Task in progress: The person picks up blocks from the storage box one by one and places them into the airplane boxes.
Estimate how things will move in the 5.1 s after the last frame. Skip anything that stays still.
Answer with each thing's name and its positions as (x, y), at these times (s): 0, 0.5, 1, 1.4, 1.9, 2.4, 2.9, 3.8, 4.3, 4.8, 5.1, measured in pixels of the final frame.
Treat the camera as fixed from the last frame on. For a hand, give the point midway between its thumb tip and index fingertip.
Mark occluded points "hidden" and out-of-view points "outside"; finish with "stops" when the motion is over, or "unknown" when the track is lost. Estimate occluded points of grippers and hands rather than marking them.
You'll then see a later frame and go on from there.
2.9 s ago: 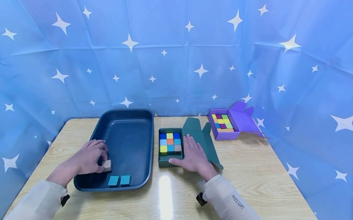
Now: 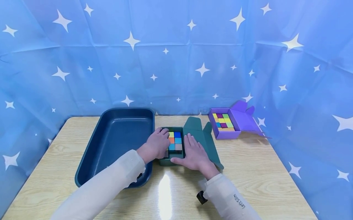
teal cube block: (114, 179) (114, 179) (114, 179) (114, 179) (115, 179) (115, 177) (118, 165) (167, 145) (172, 150) (174, 153) (174, 153)
left hand: (171, 149) (161, 142) (128, 152) (118, 171) (116, 180) (118, 180) (121, 167) (170, 146) (176, 152) stops

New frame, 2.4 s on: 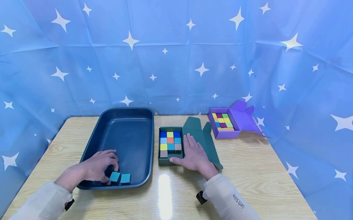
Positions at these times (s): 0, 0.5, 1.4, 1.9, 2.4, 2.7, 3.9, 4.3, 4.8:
teal cube block: (115, 177) (117, 166) (167, 145) (172, 150) (174, 153) (173, 153) stops
left hand: (117, 180) (120, 168) (170, 146) (175, 152) (177, 154) (176, 154) (165, 146) (139, 157) (129, 175)

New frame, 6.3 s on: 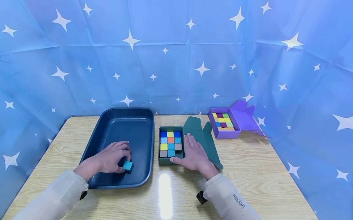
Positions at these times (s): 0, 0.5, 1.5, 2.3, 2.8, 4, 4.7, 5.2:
teal cube block: (128, 166) (134, 148) (179, 148) (179, 153) (179, 154) hidden hidden hidden
left hand: (130, 167) (137, 150) (183, 150) (181, 154) (167, 140) (96, 139) stops

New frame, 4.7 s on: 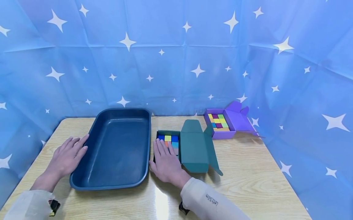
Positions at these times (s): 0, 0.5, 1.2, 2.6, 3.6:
dark green cardboard box with open lid: hidden hidden (192, 155) (229, 151) (242, 150)

